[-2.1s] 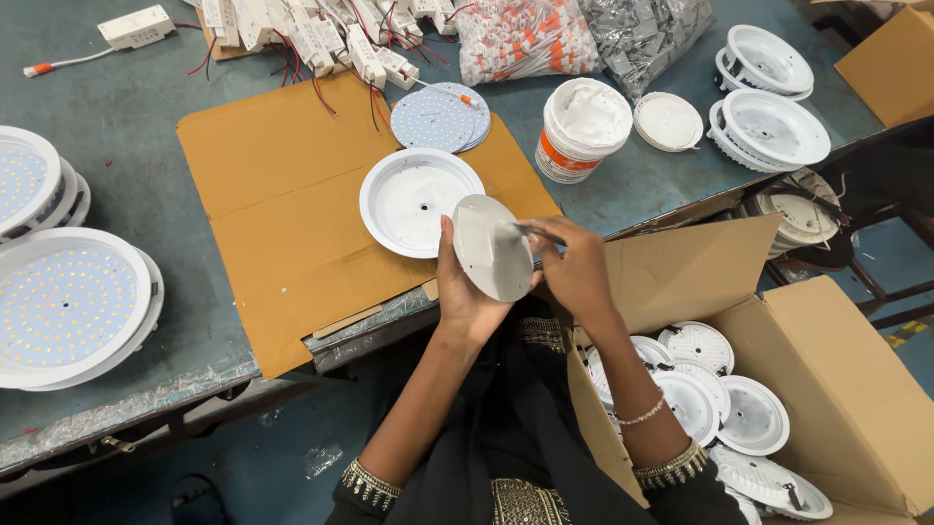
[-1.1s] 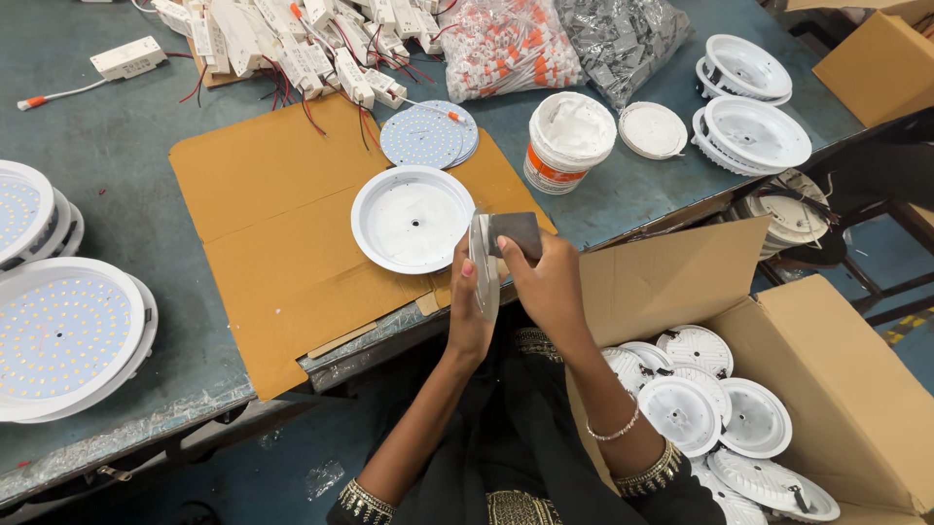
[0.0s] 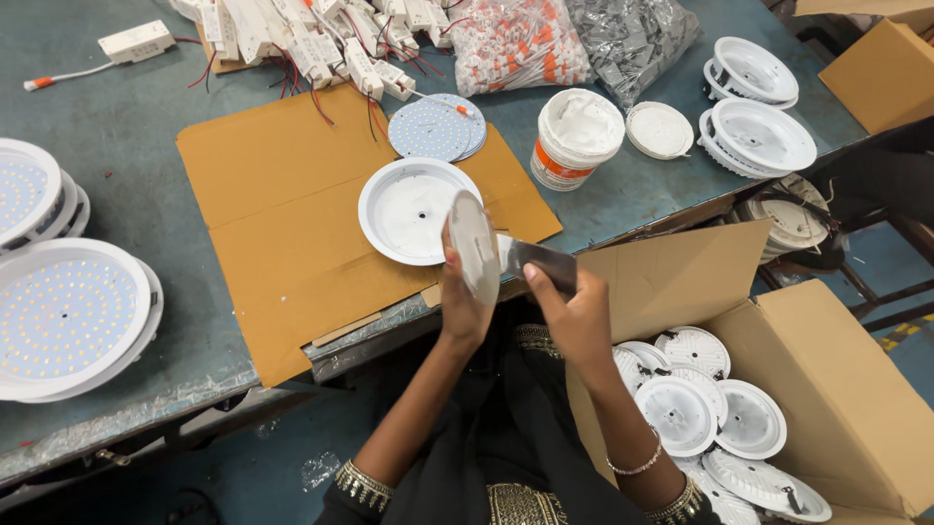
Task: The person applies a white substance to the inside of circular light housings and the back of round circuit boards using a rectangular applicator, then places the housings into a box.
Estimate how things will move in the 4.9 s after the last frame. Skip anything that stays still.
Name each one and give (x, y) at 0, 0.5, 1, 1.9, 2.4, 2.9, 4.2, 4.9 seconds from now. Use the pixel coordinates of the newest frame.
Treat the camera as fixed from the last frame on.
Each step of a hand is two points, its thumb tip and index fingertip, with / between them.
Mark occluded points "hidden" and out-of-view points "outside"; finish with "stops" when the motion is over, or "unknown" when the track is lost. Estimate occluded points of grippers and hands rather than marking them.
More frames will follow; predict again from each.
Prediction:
rectangular metal applicator: (536, 262) (503, 260) (512, 250) (537, 180) (539, 177) (542, 170) (534, 178) (533, 181)
round LED circuit board: (473, 248) (459, 232) (445, 216) (432, 205) (433, 203) (388, 191) outside outside
white circular light housing: (419, 211) (419, 211) (419, 211) (430, 205) (434, 201) (390, 188) outside outside
left hand: (451, 254)/(460, 207) (456, 273)/(437, 185) (453, 266)/(405, 176) (465, 226)/(447, 186) (425, 201)/(378, 175) (327, 218)/(347, 220) outside outside
right hand: (528, 269)/(526, 258) (494, 266)/(497, 253) (512, 256)/(514, 251) (538, 183)/(537, 175) (540, 181)/(538, 173) (541, 172)/(544, 162) (533, 179)/(532, 169) (533, 182)/(532, 175)

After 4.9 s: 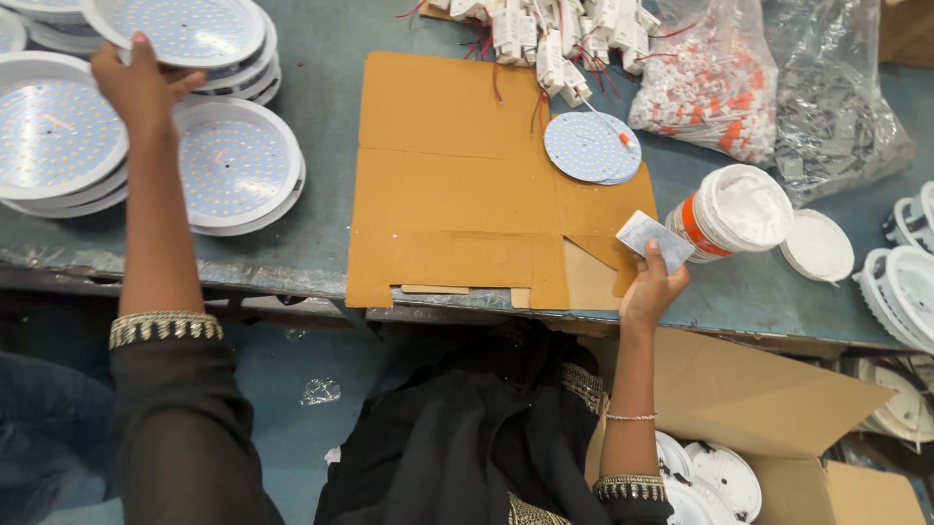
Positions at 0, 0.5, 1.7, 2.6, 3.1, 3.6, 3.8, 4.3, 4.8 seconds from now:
rectangular metal applicator: (654, 242) (651, 244) (462, 226) (467, 215) (472, 216) (477, 215) (479, 218) (637, 259) (609, 281)
white circular light housing: outside outside outside outside (718, 435) (585, 278) (585, 279) (591, 288) (590, 289)
left hand: (132, 5)/(122, 5) (226, 87)/(213, 72) (451, 237)/(452, 239) (460, 235)/(455, 239) (464, 235)/(465, 237) (466, 234)/(472, 236) (472, 238)/(478, 239) (541, 242)/(532, 241) (561, 240)/(537, 254)
right hand: (653, 244)/(656, 236) (651, 247)/(653, 240) (658, 418)/(665, 408) outside (782, 445)/(790, 438) (612, 226)/(614, 217) (623, 231)/(615, 226) (630, 272)/(628, 251) (613, 309)/(619, 273)

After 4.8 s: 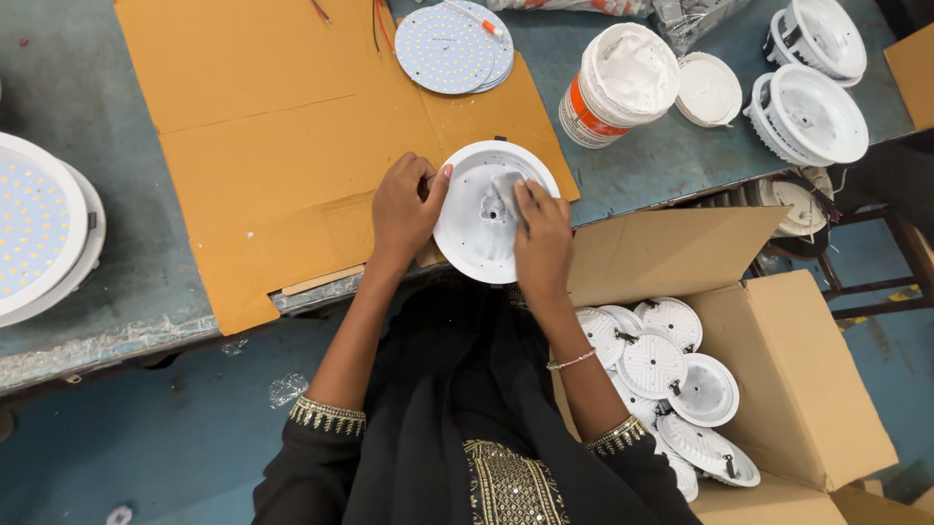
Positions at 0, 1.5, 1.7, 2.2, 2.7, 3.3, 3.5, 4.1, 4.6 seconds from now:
rectangular metal applicator: (512, 195) (659, 54) (660, 54) (657, 52) (638, 75) (640, 68) (633, 63) (685, 27) (673, 41)
left hand: (448, 169)/(429, 192) (453, 164)/(433, 185) (458, 148)/(433, 180) (459, 156)/(433, 185) (459, 154)/(434, 184) (458, 155)/(435, 186) (460, 154)/(435, 185) (450, 141)/(431, 181) (443, 137)/(435, 172)
right hand: (524, 223)/(519, 184) (664, 57)/(667, 38) (663, 59)/(667, 43) (656, 60)/(656, 48) (639, 86)/(626, 65) (635, 71)/(636, 42) (625, 66)/(623, 41) (693, 18)/(707, 2) (687, 47)/(681, 23)

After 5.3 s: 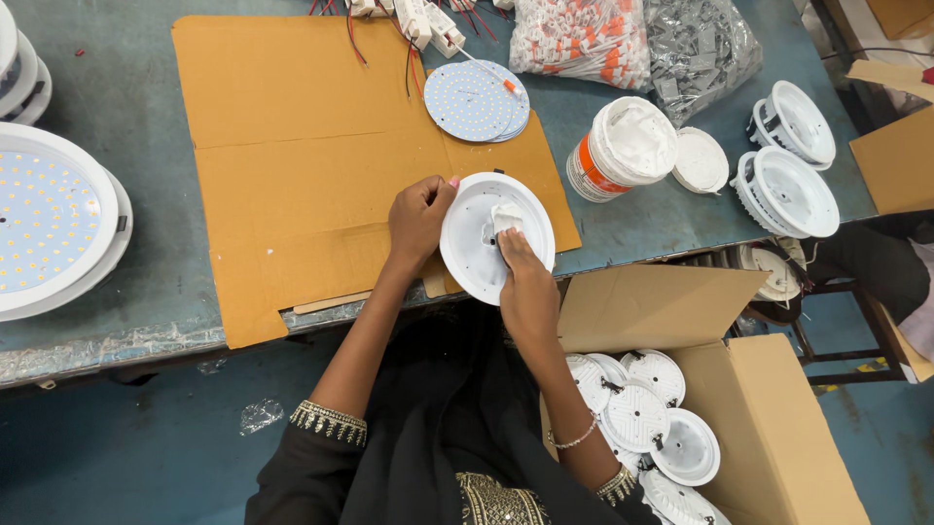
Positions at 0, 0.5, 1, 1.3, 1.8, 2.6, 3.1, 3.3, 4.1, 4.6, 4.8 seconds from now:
rectangular metal applicator: (508, 226) (534, 224) (519, 202) (483, 227) (505, 284) (503, 284) (527, 237) (516, 271) (539, 251) (533, 262) (543, 222)
left hand: (455, 179)/(445, 210) (467, 186)/(460, 208) (479, 197)/(468, 215) (472, 195)/(460, 216) (468, 193)/(454, 216) stops
right hand: (514, 264)/(502, 232) (554, 220)/(562, 235) (511, 200)/(521, 210) (486, 237)/(475, 219) (543, 295)/(501, 286) (507, 297)/(498, 274) (529, 237)/(517, 220) (522, 280)/(507, 264) (540, 260)/(529, 242) (531, 266)/(536, 262) (534, 228)/(541, 237)

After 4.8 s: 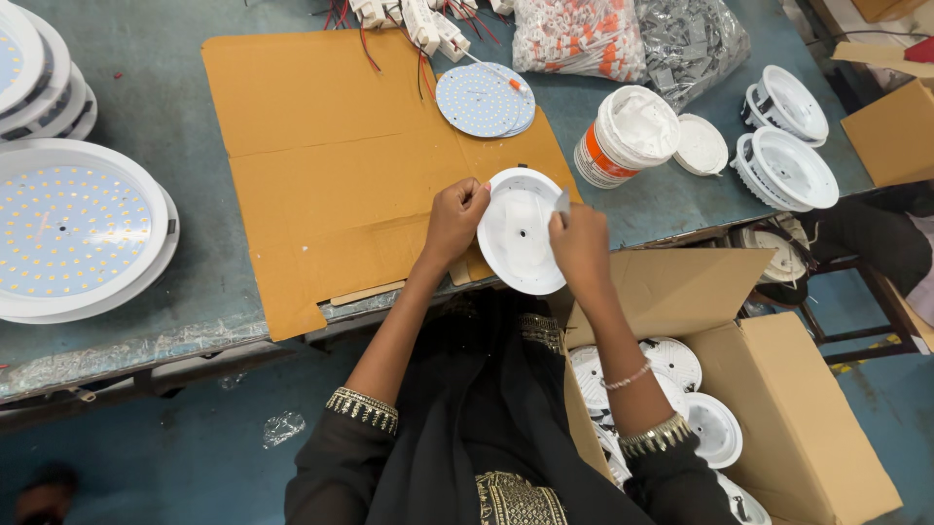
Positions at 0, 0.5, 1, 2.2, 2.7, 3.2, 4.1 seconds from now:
rectangular metal applicator: (562, 207) (562, 195) (500, 234) (556, 209) (597, 238) (717, 166) (640, 117)
white circular light housing: (524, 230) (525, 230) (529, 230) (526, 227) (523, 219) (491, 187) (491, 187)
left hand: (487, 187)/(473, 212) (488, 182)/(475, 207) (487, 185)/(473, 207) (484, 184)/(471, 209) (472, 163)/(480, 189) (450, 104)/(410, 103) (518, 129)/(462, 32)
right hand: (554, 214)/(561, 222) (551, 202)/(559, 208) (519, 252)/(495, 234) (551, 222)/(550, 210) (589, 242)/(588, 238) (706, 166)/(708, 154) (634, 110)/(654, 86)

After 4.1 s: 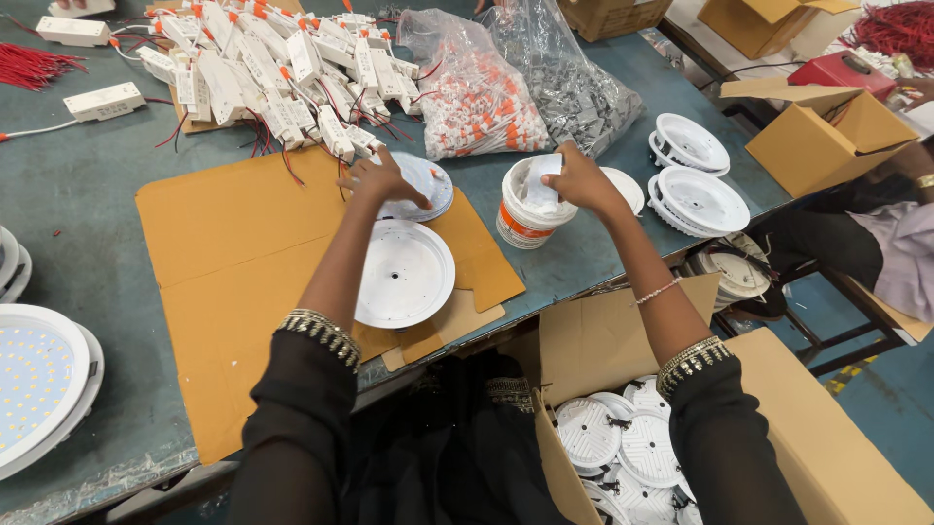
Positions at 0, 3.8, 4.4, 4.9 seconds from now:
rectangular metal applicator: (543, 181) (411, 132) (340, 267) (370, 317)
round LED circuit board: (407, 184) (329, 221) (358, 263) (365, 284)
left hand: (437, 210)/(372, 136) (266, 232)/(323, 189) (289, 278)/(358, 228) (305, 291)/(369, 247)
right hand: (535, 176)/(550, 153) (444, 150)/(432, 108) (365, 278)/(346, 245) (410, 322)/(376, 296)

